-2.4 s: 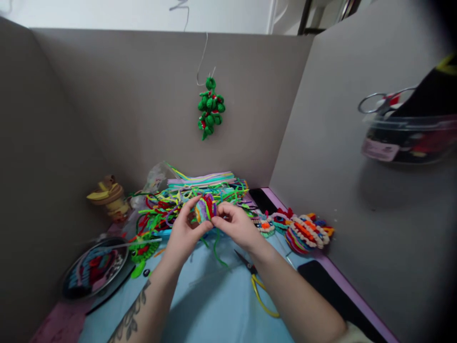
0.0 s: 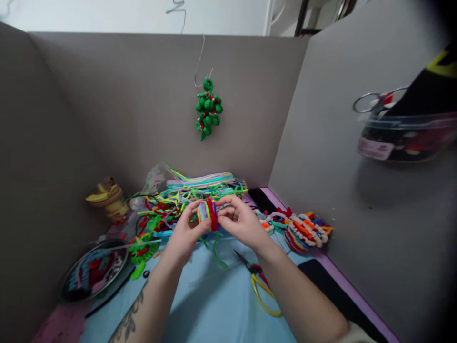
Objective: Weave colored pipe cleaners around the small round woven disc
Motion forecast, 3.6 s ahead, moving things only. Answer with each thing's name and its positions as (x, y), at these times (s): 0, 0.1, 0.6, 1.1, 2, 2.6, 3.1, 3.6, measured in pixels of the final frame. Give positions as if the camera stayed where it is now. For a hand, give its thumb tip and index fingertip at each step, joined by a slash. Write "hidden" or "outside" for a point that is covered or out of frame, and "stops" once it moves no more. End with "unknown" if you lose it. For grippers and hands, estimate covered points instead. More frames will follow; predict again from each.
multicolored woven pipe cleaner disc: (207, 213) (207, 213) (205, 213) (205, 212) (207, 213) (209, 205) (228, 261) (214, 269)
clear plastic tub of tools: (406, 135) (406, 135) (406, 135) (406, 135) (406, 135) (406, 135) (428, 115) (413, 109)
left hand: (211, 218)/(204, 202) (211, 219)/(203, 202) (212, 220)/(202, 202) (211, 219)/(200, 201) (217, 226)/(205, 202) (218, 215)/(209, 195) (231, 271)/(232, 247) (221, 278)/(217, 252)
right hand: (218, 221)/(216, 207) (219, 221)/(217, 207) (216, 223)/(219, 209) (214, 219)/(218, 208) (215, 217)/(221, 205) (278, 189)/(279, 179) (402, 122)/outside (366, 119)/outside

